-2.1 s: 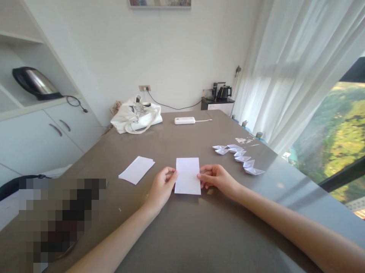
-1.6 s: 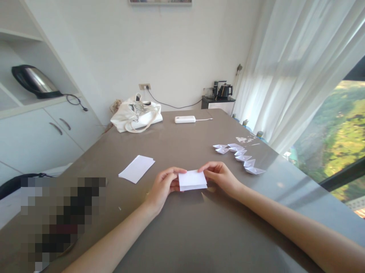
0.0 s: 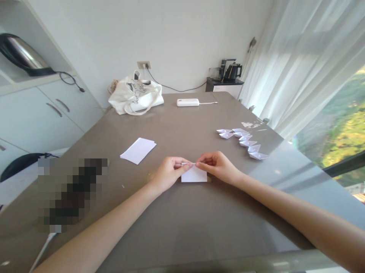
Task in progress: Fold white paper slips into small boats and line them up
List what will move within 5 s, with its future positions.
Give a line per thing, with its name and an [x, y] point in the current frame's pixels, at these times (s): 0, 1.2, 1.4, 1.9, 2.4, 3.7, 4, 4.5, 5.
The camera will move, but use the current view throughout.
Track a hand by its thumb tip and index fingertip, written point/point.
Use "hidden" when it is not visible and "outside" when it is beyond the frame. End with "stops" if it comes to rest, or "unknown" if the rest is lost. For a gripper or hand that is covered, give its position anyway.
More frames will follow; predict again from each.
white paper slip: [194, 174] [194, 172] [194, 172] [194, 175] [194, 178] [193, 158] [192, 158] [193, 150] [193, 150]
left hand: [194, 165]/[196, 166] [194, 162]/[193, 167] [194, 162]/[193, 167] [193, 163]/[192, 168] [191, 170]/[192, 171] [184, 152]/[183, 156] [185, 152]/[184, 155] [184, 140]/[184, 144] [192, 143]/[192, 144]
right hand: [196, 166]/[196, 169] [200, 162]/[202, 165] [200, 162]/[202, 165] [198, 164]/[198, 168] [197, 170]/[196, 175] [202, 150]/[204, 156] [200, 150]/[201, 155] [196, 143]/[200, 146] [194, 143]/[195, 147]

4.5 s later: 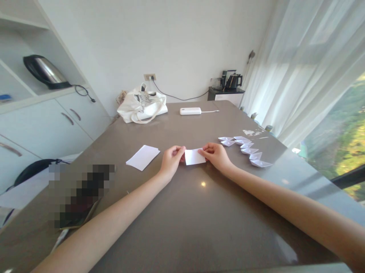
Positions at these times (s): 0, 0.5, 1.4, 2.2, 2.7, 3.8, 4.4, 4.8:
left hand: [186, 147]/[187, 152] [194, 151]/[194, 151] [196, 154]/[193, 154] [194, 152]/[193, 157] [195, 153]/[194, 158] [192, 151]/[193, 150] [192, 153]/[193, 153] [192, 152]/[192, 153]
right hand: [198, 150]/[202, 153] [196, 151]/[197, 154] [194, 154]/[194, 157] [196, 153]/[194, 156] [196, 153]/[194, 155] [197, 151]/[194, 153] [197, 152]/[193, 154] [196, 154]/[192, 155]

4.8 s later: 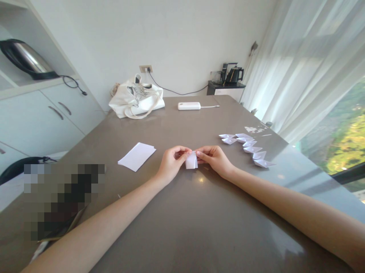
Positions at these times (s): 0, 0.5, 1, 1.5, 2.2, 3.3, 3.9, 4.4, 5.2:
white paper slip: [192, 161] [190, 162] [191, 164] [193, 160] [193, 159] [192, 159] [194, 157] [195, 154] [193, 161]
left hand: [192, 152]/[191, 153] [193, 154]/[192, 154] [194, 154]/[193, 154] [193, 151]/[193, 156] [192, 151]/[194, 154] [191, 151]/[192, 154] [195, 152]/[195, 162] [195, 154]/[192, 167] [192, 150]/[192, 167]
right hand: [196, 155]/[191, 156] [194, 156]/[190, 157] [193, 157]/[190, 160] [196, 152]/[194, 157] [195, 153]/[194, 158] [194, 153]/[194, 158] [196, 151]/[196, 155] [198, 149]/[198, 152] [195, 153]/[196, 157]

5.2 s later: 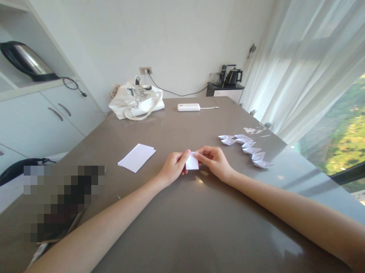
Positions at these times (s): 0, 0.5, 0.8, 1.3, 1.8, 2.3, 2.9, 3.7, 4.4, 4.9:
white paper slip: [192, 162] [194, 156] [195, 154] [191, 150] [192, 150] [193, 152] [192, 154] [194, 153] [194, 154] [192, 157]
left hand: [191, 151]/[191, 168] [195, 156]/[192, 170] [194, 155]/[190, 171] [191, 152]/[187, 167] [191, 151]/[189, 163] [191, 152]/[190, 152] [192, 153]/[188, 152] [197, 158]/[192, 151] [193, 155]/[193, 146] [191, 151]/[194, 150]

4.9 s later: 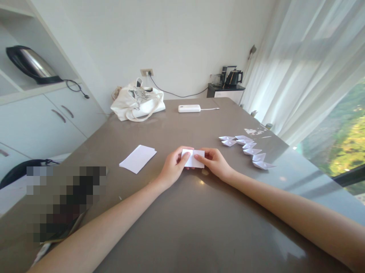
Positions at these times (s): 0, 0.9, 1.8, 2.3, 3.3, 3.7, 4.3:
white paper slip: [193, 159] [198, 163] [197, 163] [198, 164] stops
left hand: [192, 153]/[194, 151] [195, 158]/[195, 161] [195, 155]/[191, 161] [197, 159]/[194, 165] unknown

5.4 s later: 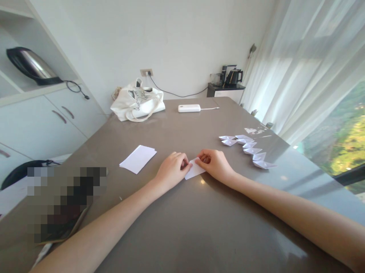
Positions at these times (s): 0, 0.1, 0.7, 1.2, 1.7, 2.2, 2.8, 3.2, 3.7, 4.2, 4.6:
left hand: [192, 164]/[188, 167] [192, 166]/[190, 166] [192, 169]/[190, 169] [191, 169]/[190, 168] [193, 169]/[193, 168] [192, 169]/[193, 168] [197, 178]/[195, 174] [193, 172]/[195, 174] [191, 169]/[192, 170] [191, 170]/[197, 174] [188, 173]/[190, 178]
right hand: [197, 161]/[198, 161] [198, 162]/[199, 162] [198, 168]/[195, 171] [201, 170]/[198, 174] [207, 170]/[201, 172] [212, 173]/[208, 168] [202, 175]/[206, 175] [203, 170]/[209, 174] [201, 167]/[200, 166] [200, 169]/[197, 175] [204, 168]/[198, 173]

